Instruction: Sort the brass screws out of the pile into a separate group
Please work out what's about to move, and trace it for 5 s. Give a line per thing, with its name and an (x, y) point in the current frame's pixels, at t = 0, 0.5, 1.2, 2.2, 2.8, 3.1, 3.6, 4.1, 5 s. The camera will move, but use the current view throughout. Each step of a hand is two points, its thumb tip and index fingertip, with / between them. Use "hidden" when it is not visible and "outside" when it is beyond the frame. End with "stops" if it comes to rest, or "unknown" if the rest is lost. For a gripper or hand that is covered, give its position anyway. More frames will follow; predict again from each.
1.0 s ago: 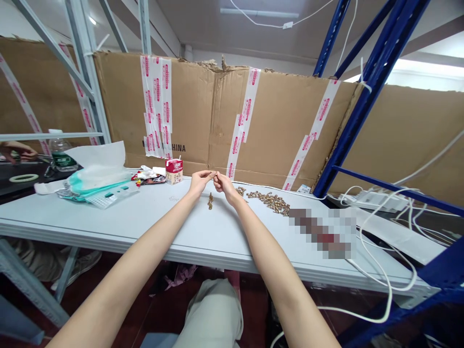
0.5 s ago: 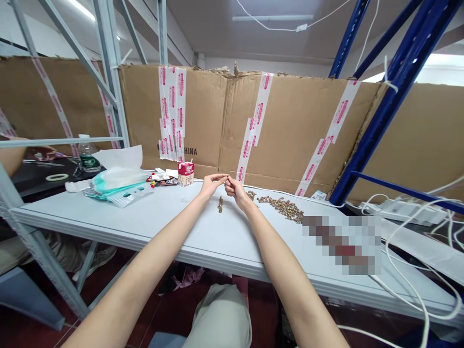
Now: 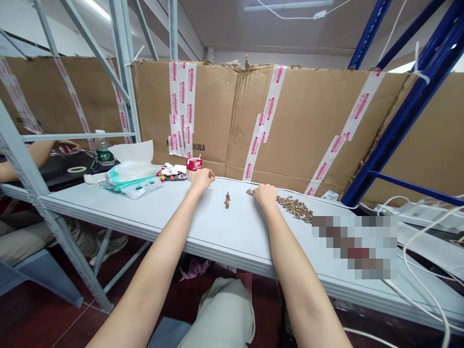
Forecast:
small brass screw: hidden (228, 195) (231, 194) (231, 184) (231, 183) (231, 183) (231, 179) stops
left hand: (214, 179)/(213, 178) (197, 198)/(198, 192) (203, 193)/(203, 191) (231, 183)/(230, 185) (229, 183)/(229, 185) (230, 183)/(230, 185) (232, 180)/(231, 180) (234, 178)/(232, 178) (233, 177)/(231, 176)
right hand: (257, 189)/(260, 192) (230, 197)/(226, 193) (234, 195)/(232, 195) (233, 183)/(232, 185) (233, 183)/(232, 185) (232, 182)/(231, 184) (232, 178)/(233, 180) (234, 176)/(235, 181) (234, 174)/(234, 184)

